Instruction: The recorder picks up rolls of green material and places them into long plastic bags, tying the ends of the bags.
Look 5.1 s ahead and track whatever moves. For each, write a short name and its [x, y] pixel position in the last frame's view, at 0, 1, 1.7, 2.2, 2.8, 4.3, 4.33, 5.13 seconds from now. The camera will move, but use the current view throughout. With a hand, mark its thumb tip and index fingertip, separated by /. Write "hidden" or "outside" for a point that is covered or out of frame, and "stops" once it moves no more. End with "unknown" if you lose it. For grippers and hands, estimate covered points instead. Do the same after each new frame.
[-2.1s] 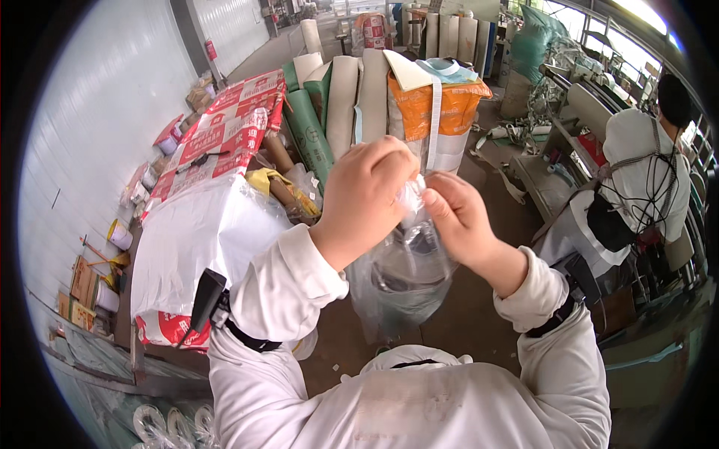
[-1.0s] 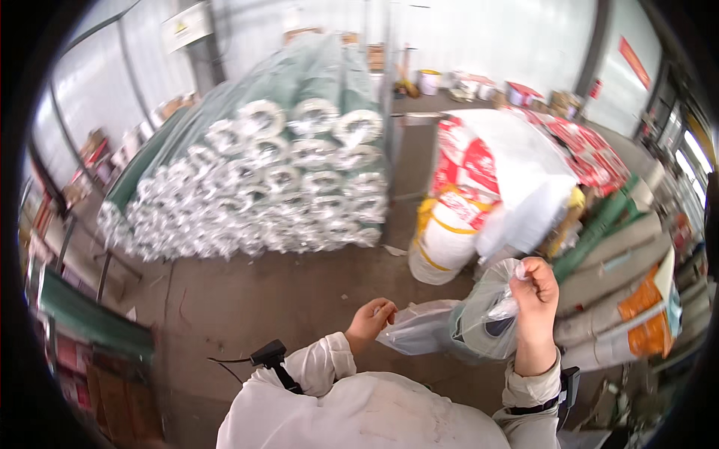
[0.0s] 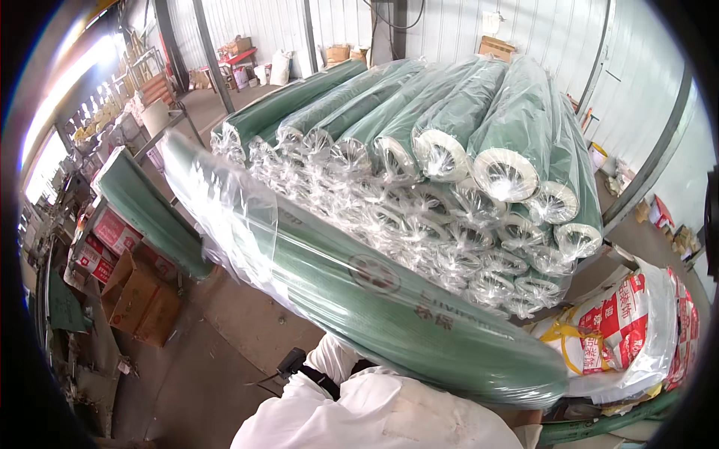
green roll wrapped in clear plastic: [371, 292] [281, 81] hidden hidden hidden hidden hidden hidden
green printed roll: [602, 412] [602, 412] [602, 412] [602, 412] [602, 412] [602, 412] [602, 412] [617, 419]
long clear plastic bag: [236, 224] [313, 178] outside outside outside [641, 425] [640, 424] [628, 414]
left hand: [374, 278]/[387, 276] [346, 265]/[354, 264] outside outside unknown
right hand: [601, 348]/[605, 334] [367, 290]/[365, 280] outside outside unknown

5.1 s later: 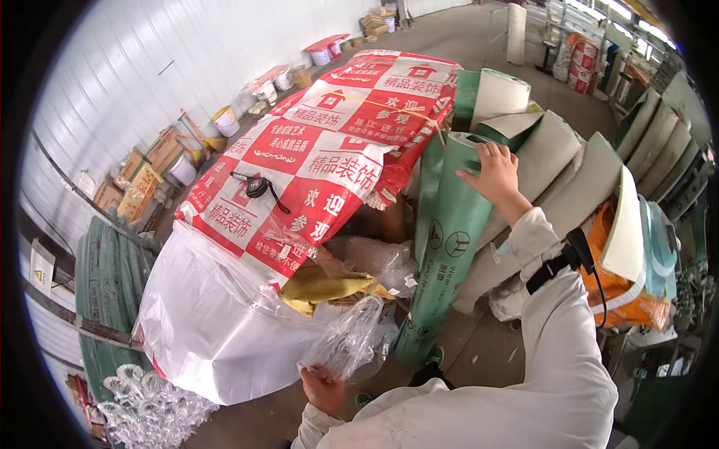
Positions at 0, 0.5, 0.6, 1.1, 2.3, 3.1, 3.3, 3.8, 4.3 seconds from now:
green printed roll: [447, 241] [458, 377] [447, 411] outside [429, 428] outside outside hidden hidden
long clear plastic bag: [351, 337] [324, 381] [323, 411] outside [458, 423] hidden outside outside hidden
left hand: [302, 363]/[317, 370] [285, 365]/[301, 382] [298, 398]/[312, 413] outside outside unknown
right hand: [463, 174]/[479, 146] outside outside unknown

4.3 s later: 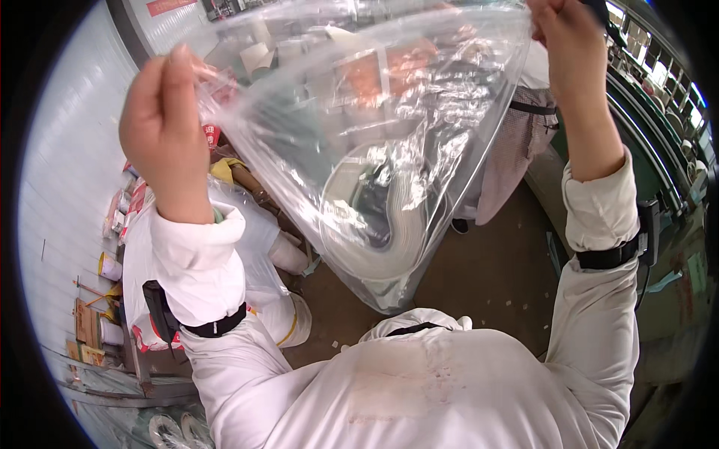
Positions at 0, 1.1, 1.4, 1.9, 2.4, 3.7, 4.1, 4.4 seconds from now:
green printed roll: [380, 219] [380, 219] [380, 219] [380, 219] [380, 219] [370, 335] [395, 392] outside
long clear plastic bag: [376, 140] [410, 275] [398, 283] [370, 267] [383, 268] [380, 321] [361, 357] outside
left hand: [181, 69]/[202, 73] [408, 205]/[418, 191] [382, 221]/[403, 209] [334, 178]/[335, 145] [352, 174]/[357, 131] [379, 236]/[376, 247] [383, 379]/[365, 387] outside
right hand: [531, 4]/[529, 10] [400, 203]/[395, 180] [408, 246]/[432, 234] [380, 227]/[363, 201] [378, 165]/[388, 162] [392, 212]/[361, 214] [335, 307]/[339, 289] outside

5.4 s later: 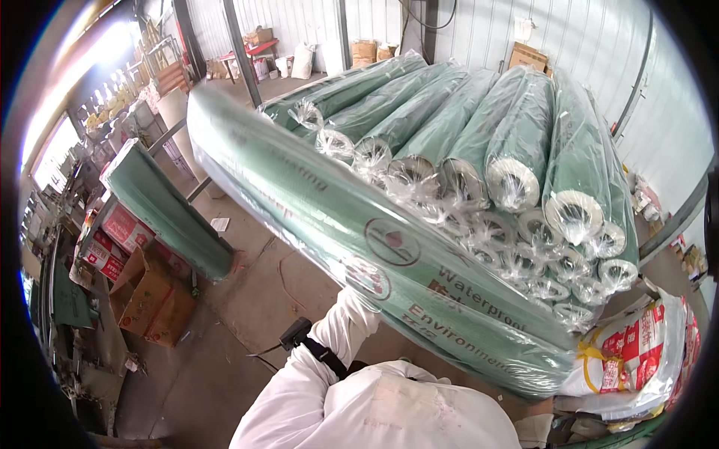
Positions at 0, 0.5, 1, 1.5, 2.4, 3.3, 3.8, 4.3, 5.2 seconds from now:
green roll wrapped in clear plastic: [357, 86] [357, 86] [357, 86] [357, 86] [357, 86] [327, 106] [332, 99] stops
green printed roll: [382, 241] [367, 102] [341, 83] [376, 106] [377, 105] [378, 94] stops
long clear plastic bag: [382, 241] [369, 103] [341, 83] [376, 106] [377, 105] [378, 94] stops
left hand: [386, 236]/[403, 234] [311, 151]/[309, 128] [270, 157]/[273, 142] [303, 149]/[305, 139] [321, 151]/[328, 129] [280, 121]/[283, 115] [260, 118]/[260, 113] [257, 130]/[249, 127] [275, 123]/[275, 114]
right hand: [571, 363]/[567, 336] [363, 201]/[357, 196] [316, 158]/[320, 149] [346, 162]/[345, 165] [362, 141]/[365, 139] [287, 101]/[293, 90] [288, 122]/[297, 112] [278, 120]/[285, 112] [268, 155]/[274, 145]

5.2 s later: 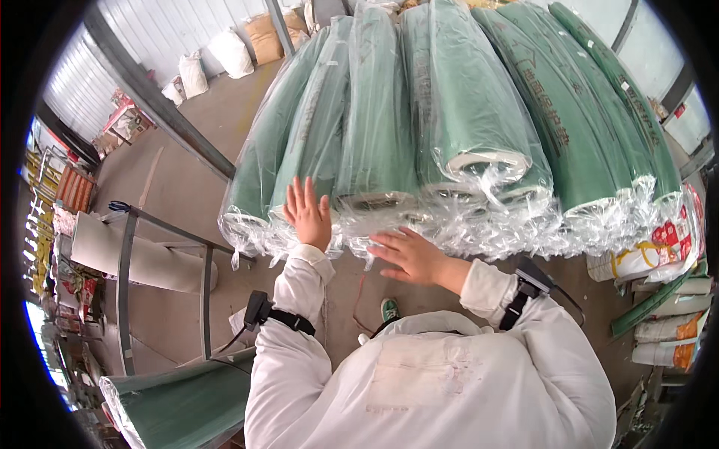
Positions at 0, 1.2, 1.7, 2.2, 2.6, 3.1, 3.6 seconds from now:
long clear plastic bag: hidden hidden hidden [697, 276] [697, 276] [700, 264] [702, 257]
right hand: [389, 270]/[379, 245] [628, 323]/[622, 321] [624, 364]/[619, 363] [667, 318]/[663, 317] [664, 331]/[662, 330] [681, 301]/[678, 299] [693, 264]/[695, 260]

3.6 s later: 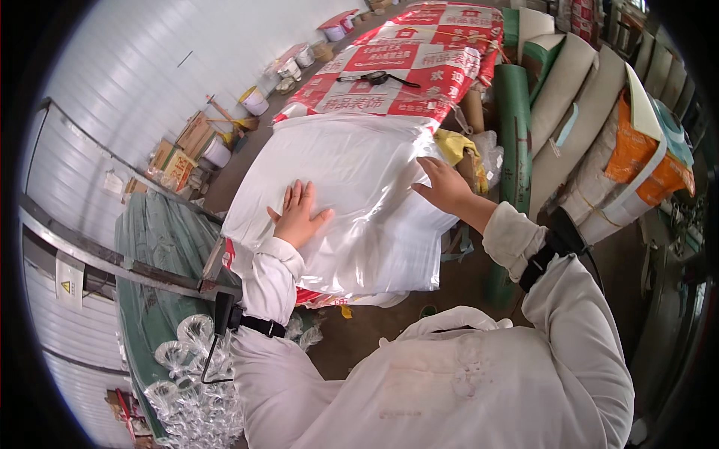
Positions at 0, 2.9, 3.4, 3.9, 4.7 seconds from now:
long clear plastic bag: [348, 202] hidden [567, 275] [551, 271] [535, 213]
left hand: [329, 215]/[307, 184] [273, 188]/[265, 178] [467, 256]/[471, 252] [504, 191]/[520, 191] [460, 148]/[457, 145]

